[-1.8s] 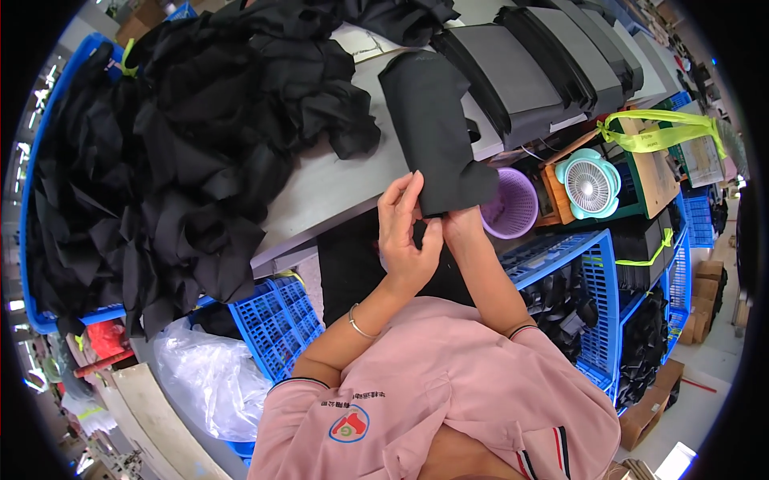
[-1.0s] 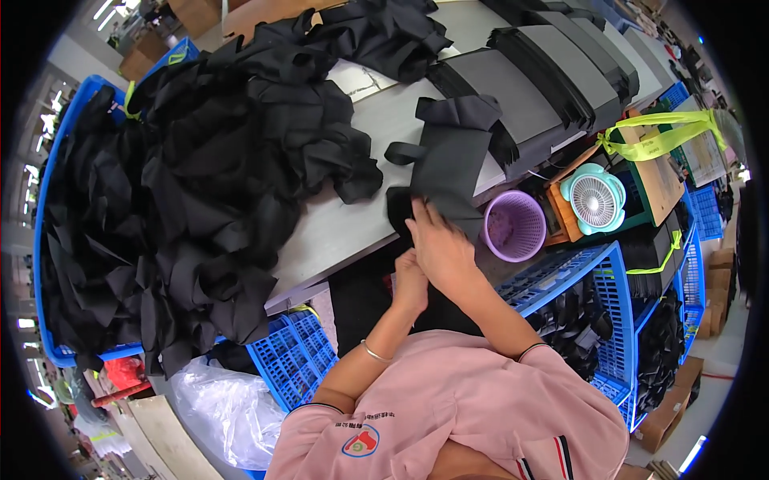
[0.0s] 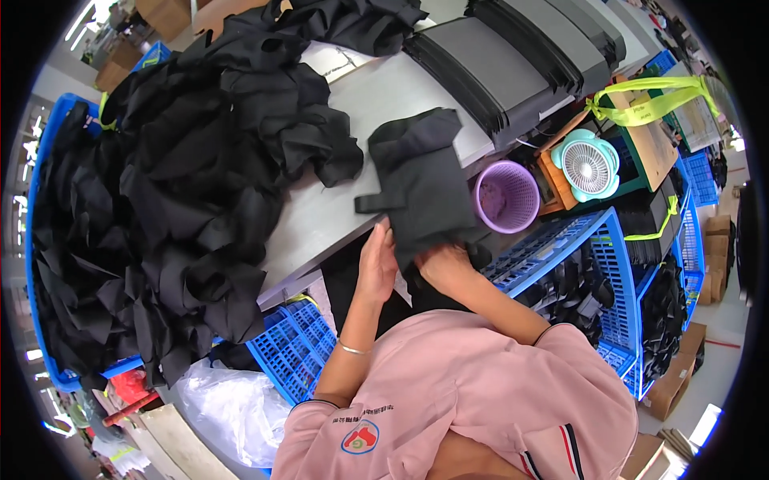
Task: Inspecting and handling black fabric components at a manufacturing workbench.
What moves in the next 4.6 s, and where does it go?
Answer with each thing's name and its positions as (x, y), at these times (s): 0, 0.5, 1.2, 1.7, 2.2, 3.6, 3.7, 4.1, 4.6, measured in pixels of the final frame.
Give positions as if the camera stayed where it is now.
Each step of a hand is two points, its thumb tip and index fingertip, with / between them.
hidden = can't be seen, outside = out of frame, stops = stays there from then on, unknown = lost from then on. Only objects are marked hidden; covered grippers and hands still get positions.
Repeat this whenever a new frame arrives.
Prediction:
black fabric pouch with loop: (423, 192) (445, 230) (431, 234) (446, 244) (408, 230) (531, 260) (551, 275) hidden hidden
left hand: (386, 228)/(400, 216) (413, 247)/(414, 231) (389, 250)/(389, 231) (402, 266)/(404, 253) (380, 247)/(381, 239) (437, 252)/(437, 235) (430, 253)/(430, 234) (375, 215)/(372, 201) (346, 180)/(346, 161)
right hand: (413, 254)/(416, 246) (475, 221)/(472, 228) (516, 223)/(500, 214) (516, 205)/(523, 206) (545, 183)/(541, 182) (552, 263)/(551, 264) (570, 277)/(569, 278) (602, 269)/(602, 270) (375, 170)/(360, 150)

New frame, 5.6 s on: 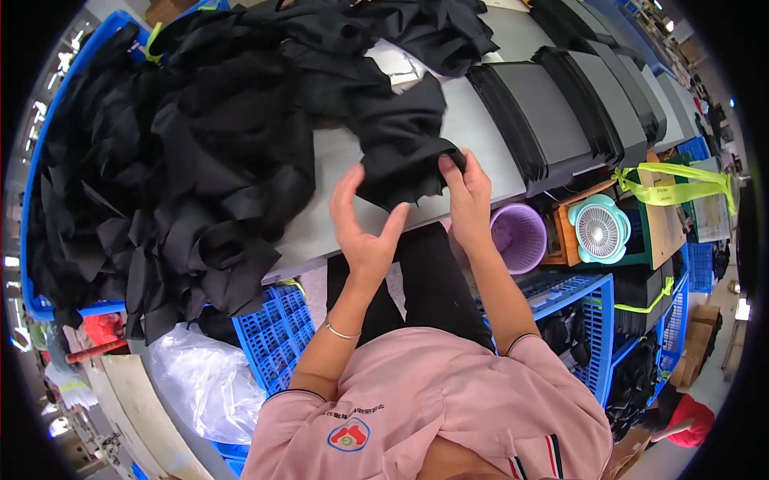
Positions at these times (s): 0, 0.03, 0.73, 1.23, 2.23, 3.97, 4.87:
black fabric pouch with loop: (402, 144) (412, 151) (465, 200) (481, 247) (477, 210) (420, 276) (360, 285)
left hand: (393, 202)/(360, 173) (401, 202)/(370, 172) (472, 258)/(472, 249) (466, 259)/(462, 239) (438, 218)/(443, 228) (439, 286)/(439, 252) (389, 287)/(403, 257)
right hand: (435, 162)/(431, 157) (443, 166)/(437, 162) (459, 194)/(450, 180) (464, 180)/(455, 153) (439, 171)/(438, 157) (376, 272)/(375, 271) (419, 255)/(425, 249)

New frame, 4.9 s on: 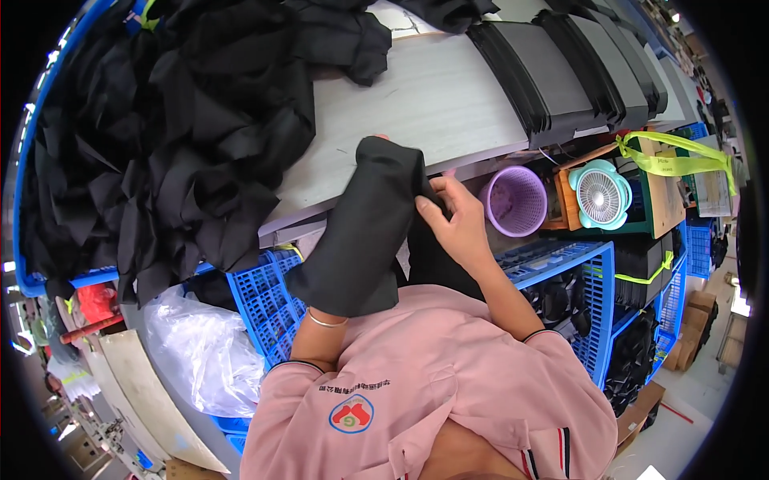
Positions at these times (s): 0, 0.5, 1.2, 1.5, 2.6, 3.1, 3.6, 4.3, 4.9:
black fabric pouch with loop: (363, 228) (349, 225) (395, 193) (392, 180) (452, 89) (431, 105) (431, 100) (437, 80) (429, 85)
left hand: (392, 232)/(406, 203) (374, 237)/(394, 220) (371, 201)/(392, 186) (341, 190)/(361, 184) (429, 153)/(424, 117) (417, 130)/(417, 117) (384, 114)/(380, 99) (407, 122)/(383, 88) (426, 145)/(400, 118)
right hand: (423, 200)/(428, 195) (462, 236)/(448, 238) (457, 176)/(464, 144) (465, 203)/(462, 197) (470, 123)/(467, 108) (475, 141)/(461, 123) (467, 129)/(475, 119) (478, 127)/(496, 101) (546, 78)/(551, 68)

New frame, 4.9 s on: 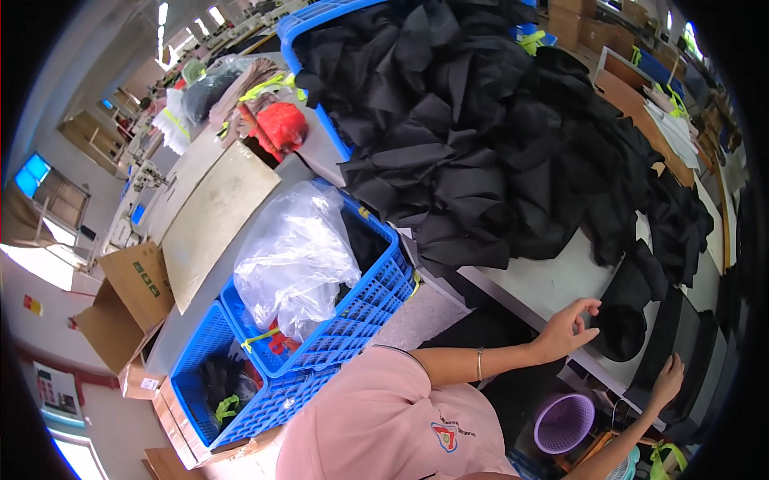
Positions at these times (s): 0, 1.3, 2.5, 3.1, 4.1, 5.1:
black fabric pouch with loop: (627, 302) (614, 315) (638, 327) (621, 343) (622, 343) (611, 333)
dark gray stiffener panel: (675, 350) (564, 393) (587, 375) hidden hidden hidden
left hand: (592, 333)/(597, 303) (596, 367)/(607, 363) (592, 351)/(608, 355) (572, 374)/(604, 334) (568, 377)/(600, 343) (545, 375)/(546, 380)
right hand: (670, 359)/(678, 355) (575, 395)/(597, 386) (580, 386)/(595, 375) (608, 370)/(610, 352) (600, 363)/(599, 352) (565, 340)/(576, 332)

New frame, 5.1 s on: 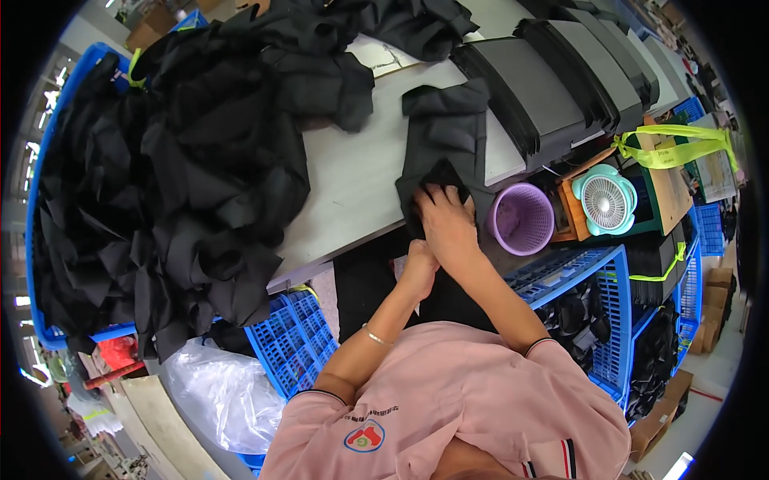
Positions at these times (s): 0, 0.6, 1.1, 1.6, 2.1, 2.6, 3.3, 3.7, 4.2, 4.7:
black fabric pouch with loop: (445, 156) (443, 179) (451, 236) (467, 261) (550, 329) hidden hidden hidden hidden hidden
black fabric pouch with loop: (327, 89) (327, 89) (327, 89) (327, 89) (327, 89) (327, 89) (405, 142) (411, 172) (433, 181) (475, 199)
left hand: (443, 246)/(448, 249) (400, 265)/(400, 255) (412, 257)/(419, 243) (448, 265)/(444, 244) (495, 294)/(494, 264) (368, 136)/(362, 123) (428, 210)/(392, 180) (435, 200)/(434, 189) (490, 263)/(489, 258) (492, 281)/(494, 280)
right hand: (413, 213)/(414, 195) (424, 247)/(426, 234) (500, 244)/(506, 226) (492, 253)/(497, 247) (571, 335)/(574, 326) (537, 274)/(546, 260) (452, 185)/(445, 172) (463, 216)/(481, 194) (446, 222)/(452, 210) (422, 187)/(426, 194)

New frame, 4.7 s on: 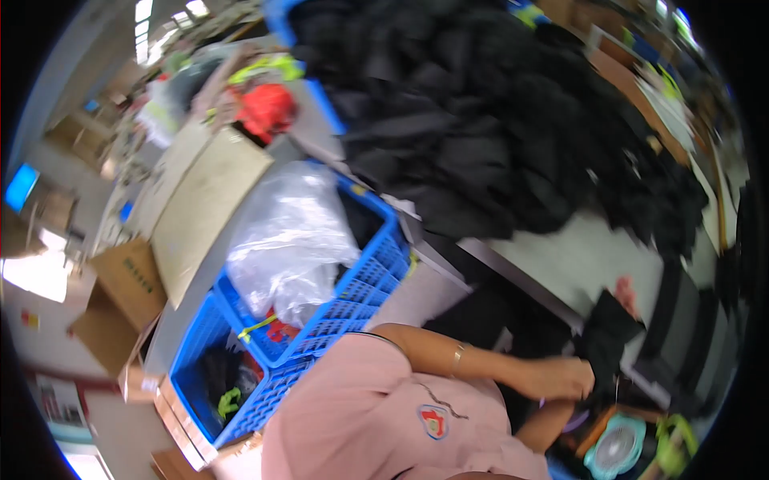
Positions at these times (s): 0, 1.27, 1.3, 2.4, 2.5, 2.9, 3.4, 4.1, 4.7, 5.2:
black fabric pouch with loop: (603, 346) (538, 322) (536, 322) (523, 386) (524, 377) (514, 380) (464, 318) (516, 322) (516, 329) (531, 328)
left hand: (577, 393)/(574, 395) (591, 288)/(589, 292) (588, 278)/(586, 282) (521, 389)/(543, 390) (520, 384)/(547, 381) (535, 365)/(548, 363) (556, 273)/(556, 263) (538, 340)/(553, 329) (541, 347)/(560, 331) (554, 347)/(573, 328)
right hand: (601, 306)/(596, 311) (593, 333)/(587, 328) (599, 337)/(591, 333) (546, 323)/(533, 335) (554, 329)/(542, 338) (500, 331)/(499, 336) (549, 349)/(541, 348) (609, 353)/(608, 336) (582, 348)/(596, 342) (591, 346)/(608, 334)

